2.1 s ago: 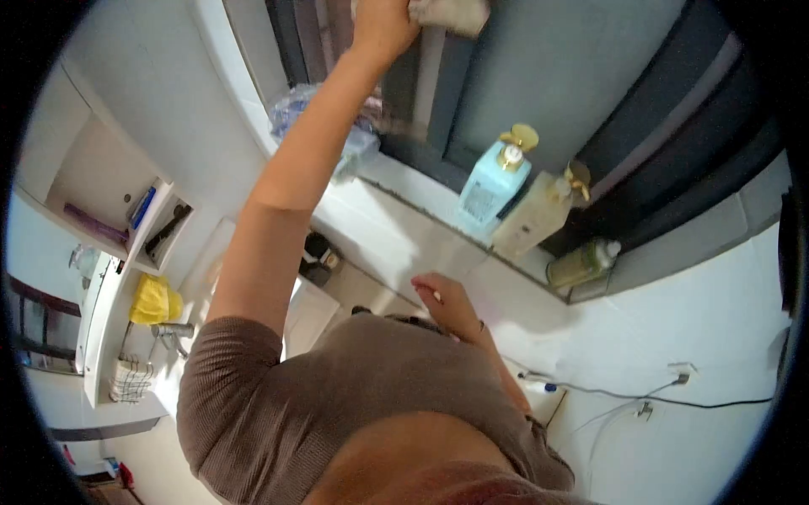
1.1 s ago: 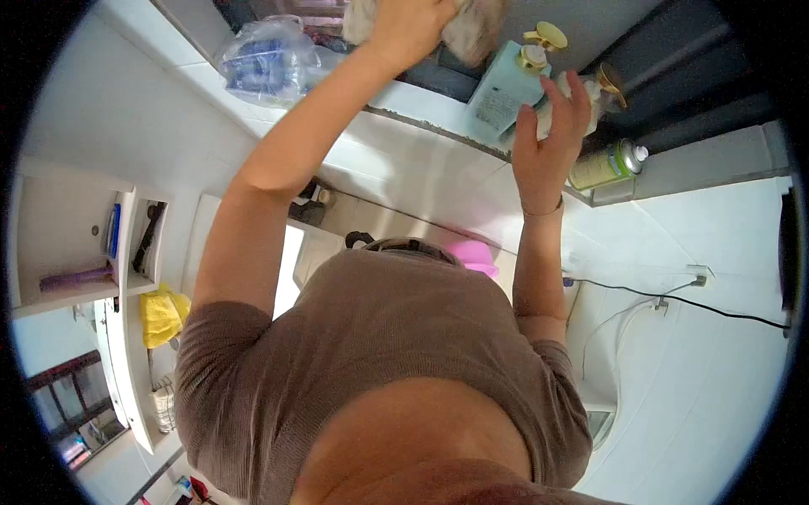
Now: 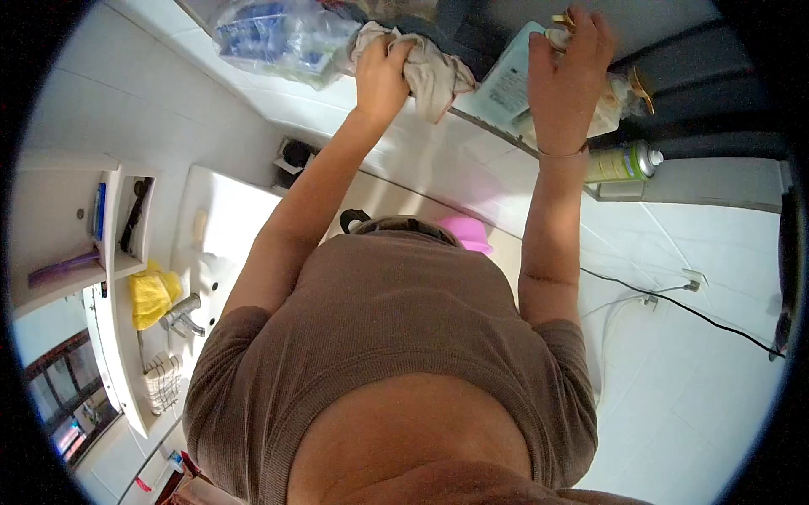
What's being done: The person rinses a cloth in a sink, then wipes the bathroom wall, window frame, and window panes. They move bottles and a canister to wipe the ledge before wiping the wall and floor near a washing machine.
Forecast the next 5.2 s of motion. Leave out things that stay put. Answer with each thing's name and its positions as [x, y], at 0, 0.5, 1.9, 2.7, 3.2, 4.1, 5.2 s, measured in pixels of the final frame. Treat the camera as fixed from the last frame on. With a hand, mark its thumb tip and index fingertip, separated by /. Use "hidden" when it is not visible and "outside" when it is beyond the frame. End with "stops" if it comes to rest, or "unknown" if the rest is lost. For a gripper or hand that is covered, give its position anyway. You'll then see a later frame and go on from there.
beige cloth: [425, 71] [442, 73] [419, 54] [470, 74] [440, 85] [477, 188] [544, 104]
light blue pump bottle: [512, 78] [521, 86] [523, 94] [524, 101] [516, 87] [462, 64] [484, 57]
cream pump bottle: [604, 106] [604, 106] [604, 106] [604, 106] [604, 106] [604, 106] [613, 238]
left hand: [407, 60]/[414, 42] [432, 61]/[441, 48] [401, 36]/[394, 17] [461, 73]/[477, 58] [431, 84]/[438, 77] [459, 154]/[487, 140] [532, 93]/[552, 86]
right hand: [556, 40]/[583, 8] [563, 34]/[576, 17] [574, 90]/[582, 72] [571, 108]/[582, 85] [564, 54]/[578, 39] outside [607, 245]/[657, 249]

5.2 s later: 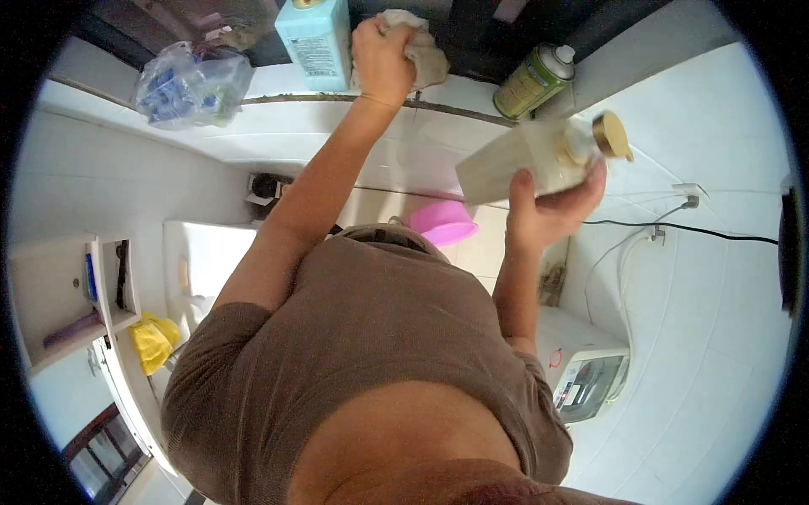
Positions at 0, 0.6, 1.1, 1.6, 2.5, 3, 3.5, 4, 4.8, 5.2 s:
beige cloth: [416, 53] [478, 61] [483, 53] [490, 41] [423, 93] [344, 166] [332, 126] [327, 132] [685, 4] hidden
cream pump bottle: [531, 159] [547, 193] [532, 184] [517, 175] [508, 109] [430, 34] [419, 13] [419, 40] stops
left hand: [401, 49]/[414, 32] [455, 57]/[469, 45] unknown
right hand: [524, 169]/[597, 153] [544, 205]/[612, 192] unknown

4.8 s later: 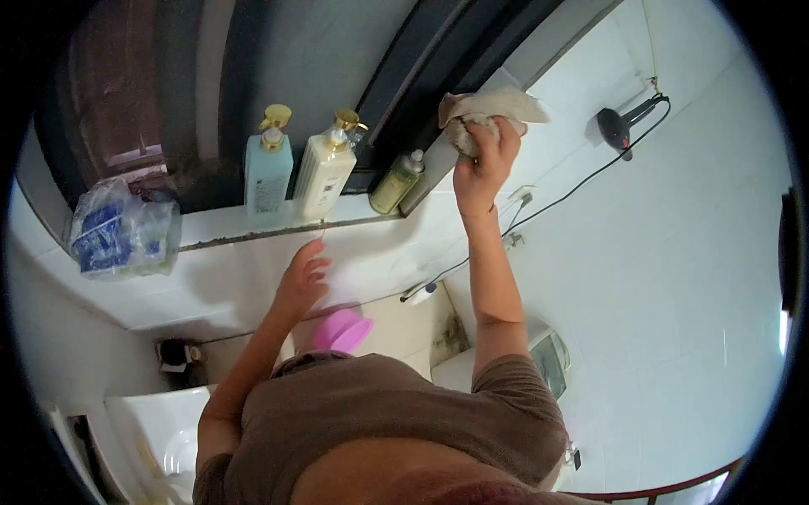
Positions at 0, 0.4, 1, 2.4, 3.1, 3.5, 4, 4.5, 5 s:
beige cloth: [490, 111] [488, 84] [550, 22] outside outside outside outside outside outside
left hand: [322, 285]/[316, 238] [248, 304]/[236, 276] [232, 320]/[217, 298] [213, 317]/[199, 305] [197, 334]/[186, 320] [198, 328]/[186, 317] [196, 300]/[184, 290] [202, 310]/[192, 298] [184, 321]/[174, 308]
right hand: [470, 148]/[471, 128] [466, 96]/[461, 88] [502, 28]/[502, 19] unknown

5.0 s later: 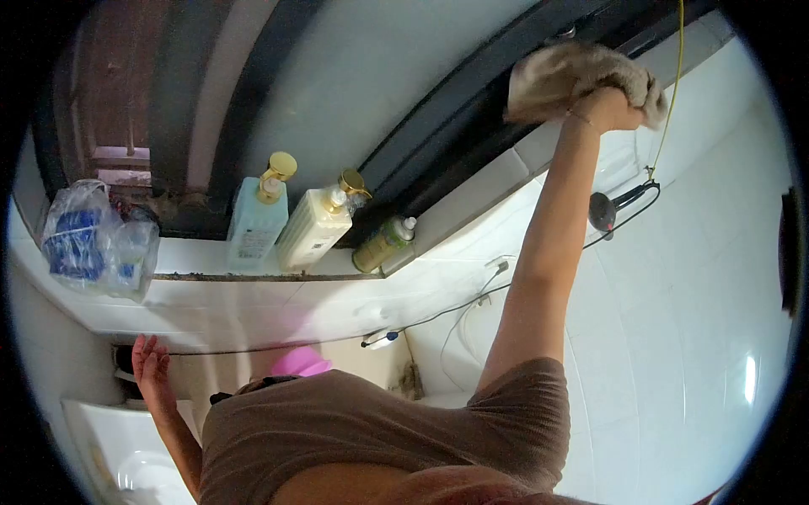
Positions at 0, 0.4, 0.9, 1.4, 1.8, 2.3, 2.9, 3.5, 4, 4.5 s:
beige cloth: [575, 76] [589, 69] [506, 125] [461, 161] [425, 181] [403, 188] [406, 124] outside [426, 12] [444, 114]
left hand: [151, 350]/[142, 332] [159, 346]/[150, 327] [161, 354]/[152, 335] [161, 360]/[154, 341] [165, 365]/[156, 345] [165, 364]/[156, 344] [156, 362]/[147, 344] [149, 375]/[137, 359] [156, 371]/[145, 353] [164, 372]/[160, 345]
right hand: [627, 77]/[638, 69] [618, 45]/[634, 41] [522, 79]/[531, 73] [494, 114]/[495, 105] [441, 149]/[445, 136] [416, 167]/[419, 156] [449, 99]/[454, 69] unknown

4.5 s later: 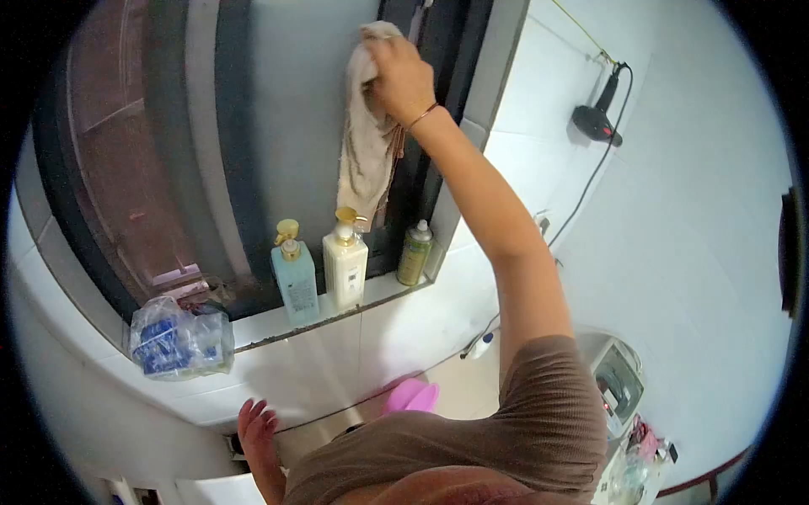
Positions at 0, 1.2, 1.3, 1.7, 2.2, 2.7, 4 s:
beige cloth: [369, 133] hidden hidden [440, 164] [444, 176] [433, 197] [393, 278]
green spray can: [413, 254] [413, 254] [413, 254] [413, 254] [413, 254] [416, 238] [373, 327]

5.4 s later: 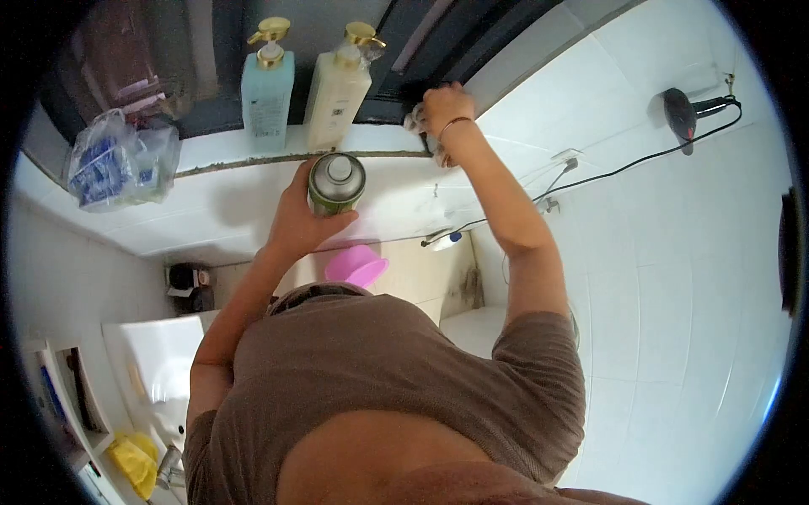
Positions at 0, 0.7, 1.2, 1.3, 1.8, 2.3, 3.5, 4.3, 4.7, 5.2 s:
beige cloth: [421, 124] [442, 131] outside outside [696, 22] [652, 55] [682, 42] [644, 92] [618, 93] [557, 103]
green spray can: [335, 184] [406, 130] [422, 97] [423, 94] [429, 103] [438, 109] [432, 116] stops
left hand: [352, 210]/[323, 156] [419, 159]/[399, 108] [437, 114]/[415, 77] [438, 111]/[417, 76] [441, 119]/[421, 85] [450, 125]/[432, 89] [403, 177]/[382, 131] [370, 187]/[355, 145] [334, 206]/[317, 171] [321, 214]/[304, 184]
right hand: [433, 103]/[435, 99] [458, 107]/[460, 104] unknown

